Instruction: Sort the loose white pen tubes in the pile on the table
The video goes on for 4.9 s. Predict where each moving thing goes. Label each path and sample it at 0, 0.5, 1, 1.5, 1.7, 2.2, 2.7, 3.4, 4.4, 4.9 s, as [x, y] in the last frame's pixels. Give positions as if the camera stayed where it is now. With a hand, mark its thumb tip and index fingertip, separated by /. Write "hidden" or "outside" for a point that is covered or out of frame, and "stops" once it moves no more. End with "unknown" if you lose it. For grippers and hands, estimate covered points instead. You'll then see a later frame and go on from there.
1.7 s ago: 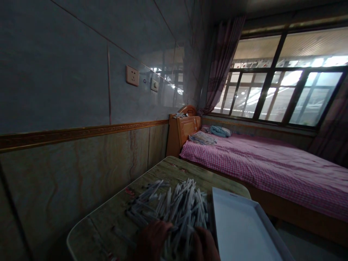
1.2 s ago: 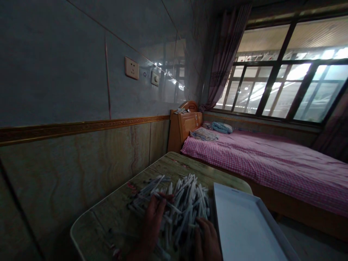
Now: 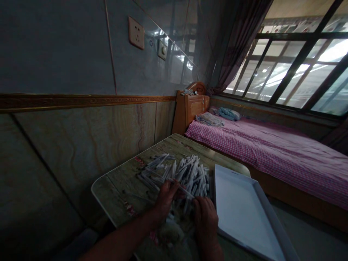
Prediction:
white pen tube: [181, 188] [181, 188] [181, 186] [179, 184] [180, 185] [168, 177] [163, 174] hidden hidden hidden
left hand: [180, 181]/[177, 184] [179, 182]/[176, 183] [177, 179]/[174, 181] [176, 178]/[172, 180] [176, 178]/[173, 181] [167, 172]/[166, 174] [160, 168]/[160, 170] [184, 175]/[185, 171] unknown
right hand: [195, 200]/[192, 201] [196, 199]/[193, 198] [197, 198]/[195, 197] [196, 199]/[194, 194] [197, 198]/[196, 193] [194, 199]/[192, 202] [198, 198]/[198, 207] [194, 198]/[195, 208] [191, 200]/[189, 205] [186, 204]/[184, 210]

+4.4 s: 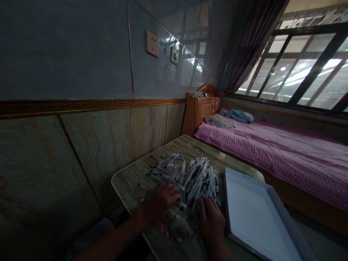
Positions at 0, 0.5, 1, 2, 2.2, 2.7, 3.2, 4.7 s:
white pen tube: hidden [192, 202] [181, 176] [190, 190] [191, 190] [192, 190] [191, 189] [187, 185]
right hand: [201, 200]/[199, 205] [196, 203]/[193, 209] [205, 199]/[204, 195] [203, 200]/[201, 207] [202, 200]/[201, 203] [204, 199]/[201, 199] [204, 199]/[202, 196] [208, 198]/[206, 195]

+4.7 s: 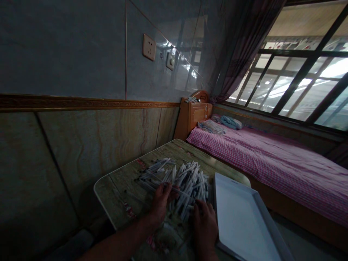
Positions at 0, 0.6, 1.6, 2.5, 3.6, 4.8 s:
white pen tube: [177, 191] [179, 193] [176, 193] [165, 184] hidden hidden
white pen tube: hidden hidden hidden hidden [182, 187] [169, 191]
left hand: [173, 184]/[171, 186] [174, 184]/[172, 186] [173, 185]/[171, 186] [163, 178]/[162, 179] [175, 194]/[180, 194] [168, 192]/[172, 191]
right hand: [197, 205]/[196, 202] [192, 206]/[190, 206] [191, 207]/[187, 207] [190, 208]/[191, 216] [193, 206]/[195, 217] [194, 205]/[194, 218]

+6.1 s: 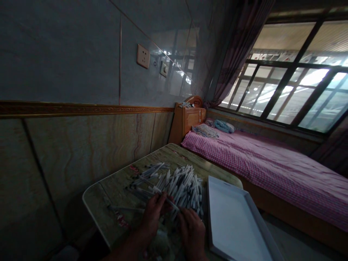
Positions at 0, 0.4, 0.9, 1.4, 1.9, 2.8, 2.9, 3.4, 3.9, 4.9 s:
white pen tube: [166, 199] [167, 200] [166, 199] [165, 198] [161, 194] [161, 195] [157, 192] [156, 189] hidden hidden
white pen tube: hidden hidden hidden hidden hidden hidden hidden hidden [168, 199] [176, 199]
left hand: [168, 193]/[168, 197] [166, 192]/[167, 196] [166, 192]/[166, 196] [166, 192]/[166, 196] [160, 188]/[161, 193] [162, 189]/[163, 194] [159, 187]/[160, 191] [151, 184]/[152, 187] [168, 193]/[166, 196] [169, 190]/[171, 193]
right hand: [181, 214]/[178, 212] [182, 211]/[179, 215] [182, 211]/[179, 210] [183, 210]/[180, 210] [180, 215]/[177, 216] [183, 211]/[182, 215] [185, 210]/[185, 215] [193, 209]/[193, 217] [190, 209]/[188, 217] [182, 212]/[179, 205]

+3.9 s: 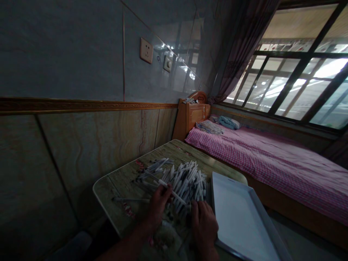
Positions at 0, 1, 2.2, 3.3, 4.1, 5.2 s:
white pen tube: [173, 193] [180, 193] hidden hidden hidden hidden
white pen tube: hidden hidden hidden hidden [163, 217] [164, 206]
left hand: [173, 187]/[171, 190] [173, 184]/[175, 187] [161, 187]/[163, 182] [148, 204]/[150, 205] [158, 217]/[160, 219] [164, 199]/[163, 200]
right hand: [194, 202]/[192, 210] [186, 205]/[183, 198] [196, 201]/[195, 195] [187, 232]/[189, 211] [169, 229]/[165, 218] [177, 225]/[172, 236]

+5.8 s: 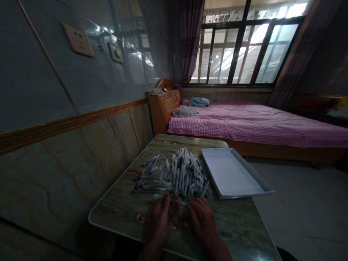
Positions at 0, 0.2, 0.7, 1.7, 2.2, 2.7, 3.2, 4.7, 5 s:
right hand: [189, 205]/[185, 209] [190, 204]/[185, 204] [191, 203]/[187, 208] [191, 204]/[188, 206] [194, 204]/[191, 203] [194, 202]/[191, 200] [190, 203]/[189, 209] [206, 194]/[205, 195] [196, 201]/[193, 200]

